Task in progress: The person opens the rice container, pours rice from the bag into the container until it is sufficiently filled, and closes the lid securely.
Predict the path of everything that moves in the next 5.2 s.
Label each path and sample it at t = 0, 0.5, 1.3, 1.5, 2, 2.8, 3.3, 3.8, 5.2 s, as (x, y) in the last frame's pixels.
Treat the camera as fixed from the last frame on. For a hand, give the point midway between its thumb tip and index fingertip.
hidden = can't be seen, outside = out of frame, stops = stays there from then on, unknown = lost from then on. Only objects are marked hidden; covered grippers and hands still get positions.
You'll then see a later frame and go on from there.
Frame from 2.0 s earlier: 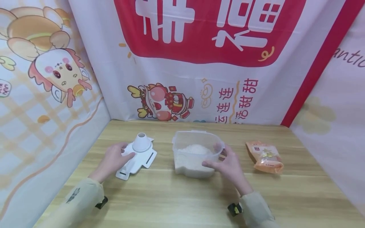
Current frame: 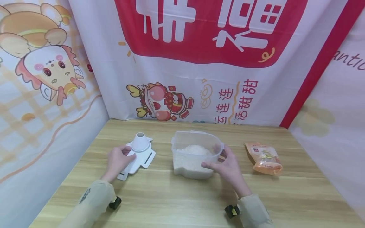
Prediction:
white lid with spout: (136, 156) (137, 154) (136, 153) (135, 149) (133, 147) (135, 141) (140, 138) (151, 135) (188, 137)
left hand: (131, 152) (130, 151) (127, 148) (125, 145) (124, 143) (124, 138) (130, 135) (138, 131) (175, 130)

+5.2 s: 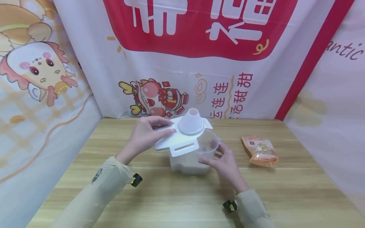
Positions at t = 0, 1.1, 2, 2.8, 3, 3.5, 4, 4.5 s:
white lid with spout: (184, 134) (194, 135) (197, 137) (195, 139) stops
left hand: (170, 127) (185, 128) (189, 129) (188, 132) stops
right hand: (201, 150) (202, 151) (205, 150) (209, 151) (209, 151) (209, 151) (209, 151) (213, 152)

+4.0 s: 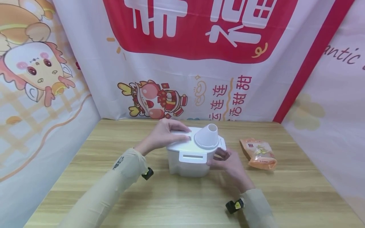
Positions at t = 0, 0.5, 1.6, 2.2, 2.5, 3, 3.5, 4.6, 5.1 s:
left hand: (187, 134) (186, 133) (150, 126) (156, 137) (157, 138) (159, 138) unknown
right hand: (207, 153) (212, 155) (205, 139) stops

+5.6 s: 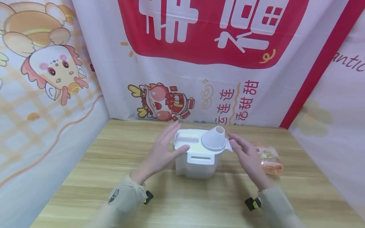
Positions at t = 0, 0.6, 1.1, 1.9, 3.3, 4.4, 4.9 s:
left hand: (183, 134) (196, 140) stops
right hand: (226, 137) (232, 147) (225, 148) stops

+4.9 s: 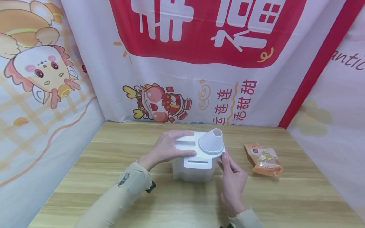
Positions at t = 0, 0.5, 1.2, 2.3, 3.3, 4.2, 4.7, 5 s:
left hand: (192, 143) (192, 143) (177, 127) (169, 135) (164, 142) (165, 145) stops
right hand: (221, 151) (221, 152) (211, 159) (207, 145) (201, 148) stops

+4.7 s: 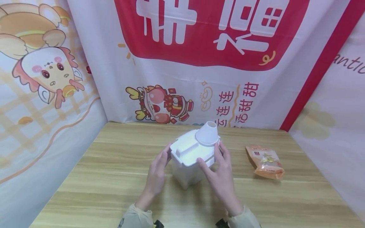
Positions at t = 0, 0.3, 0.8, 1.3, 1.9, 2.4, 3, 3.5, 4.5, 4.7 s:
left hand: (165, 147) (166, 147) (166, 148) (167, 149) (170, 152) (172, 155) (176, 161) (178, 162) unknown

